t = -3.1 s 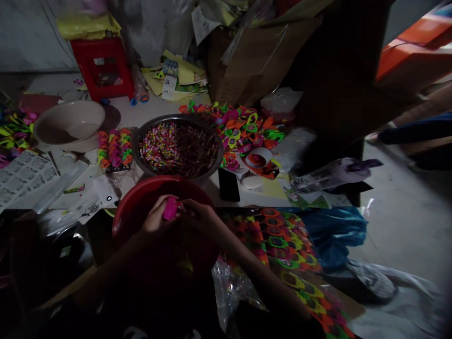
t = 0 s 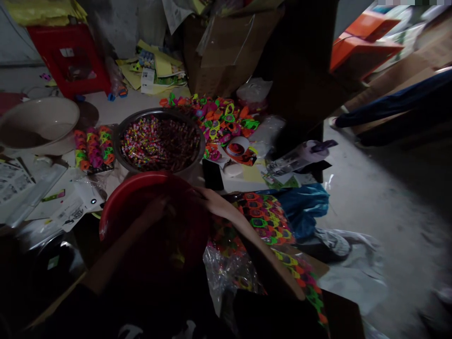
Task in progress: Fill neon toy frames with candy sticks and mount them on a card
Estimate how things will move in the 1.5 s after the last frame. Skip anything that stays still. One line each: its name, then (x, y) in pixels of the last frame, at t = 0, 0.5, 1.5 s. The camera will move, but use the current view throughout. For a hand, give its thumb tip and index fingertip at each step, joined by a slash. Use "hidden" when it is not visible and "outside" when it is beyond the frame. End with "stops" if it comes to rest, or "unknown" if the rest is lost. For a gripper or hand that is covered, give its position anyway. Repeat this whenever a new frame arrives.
bunch of pink, green and yellow toy frames: hidden (159, 205) (144, 218)
left hand: (169, 208)/(176, 201) (153, 208)/(158, 196) (143, 219)/(148, 202)
right hand: (188, 198)/(182, 196) (168, 208)/(172, 210) (159, 219)/(151, 210)

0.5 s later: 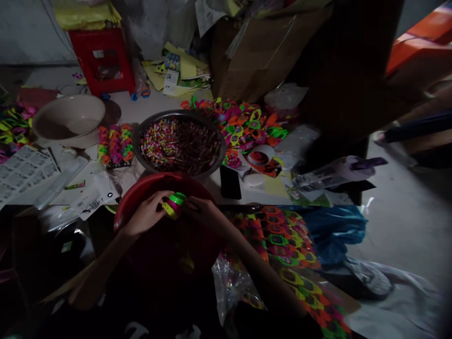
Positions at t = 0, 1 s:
bunch of pink, green and yellow toy frames: (174, 204) (160, 216)
left hand: (168, 207)/(174, 195) (159, 216)/(166, 201)
right hand: (183, 209)/(187, 212) (176, 219)/(168, 208)

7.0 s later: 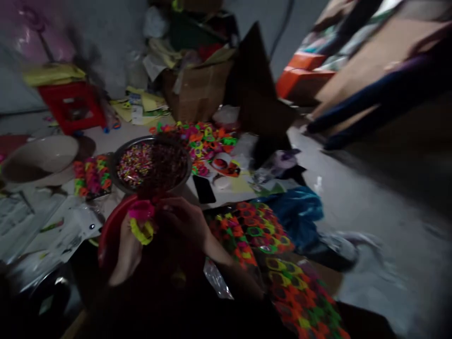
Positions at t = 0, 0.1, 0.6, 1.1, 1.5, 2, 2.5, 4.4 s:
bunch of pink, green and yellow toy frames: (142, 220) (137, 223) (132, 225) (131, 228) (137, 221) hidden hidden hidden
left hand: (144, 214)/(147, 214) (143, 215)/(146, 213) (141, 219)/(136, 212) (139, 221)/(136, 214) (146, 217)/(142, 209) (155, 257)/(154, 248) (155, 267)/(155, 260) (146, 253)/(148, 247)
right hand: (163, 210)/(159, 202) (163, 216)/(158, 207) (151, 224)/(144, 214) (146, 230)/(142, 228) (149, 225)/(148, 223) (192, 163)/(191, 158) (166, 169)/(167, 167) unknown

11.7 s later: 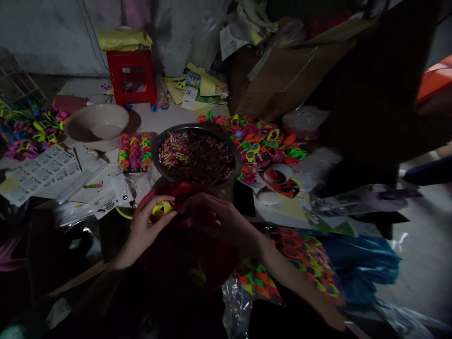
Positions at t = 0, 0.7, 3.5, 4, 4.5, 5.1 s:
handful of candy sticks: (210, 218) (179, 219) hidden hidden hidden (207, 234)
right hand: (192, 220)/(184, 211) (193, 224)/(183, 222) unknown

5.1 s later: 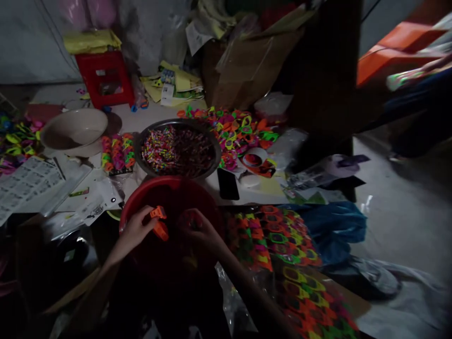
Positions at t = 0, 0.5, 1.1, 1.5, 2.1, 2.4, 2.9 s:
orange toy watch frames: (160, 222) (162, 214) (158, 203) (158, 201) (155, 196) (155, 197) (154, 202)
handful of candy sticks: (192, 223) (179, 205) (172, 208) (172, 211) stops
left hand: (157, 217)/(161, 214) (162, 203)/(167, 198) (159, 207)/(164, 203) (163, 209)/(165, 202) (160, 206)/(162, 198) (161, 208)/(164, 200) (159, 214)/(163, 206)
right hand: (181, 229)/(184, 218) (179, 210)/(178, 202) (172, 214)/(167, 205) (171, 213)/(167, 205) (167, 215)/(166, 205) (167, 216)/(165, 206) (168, 218)/(166, 213)

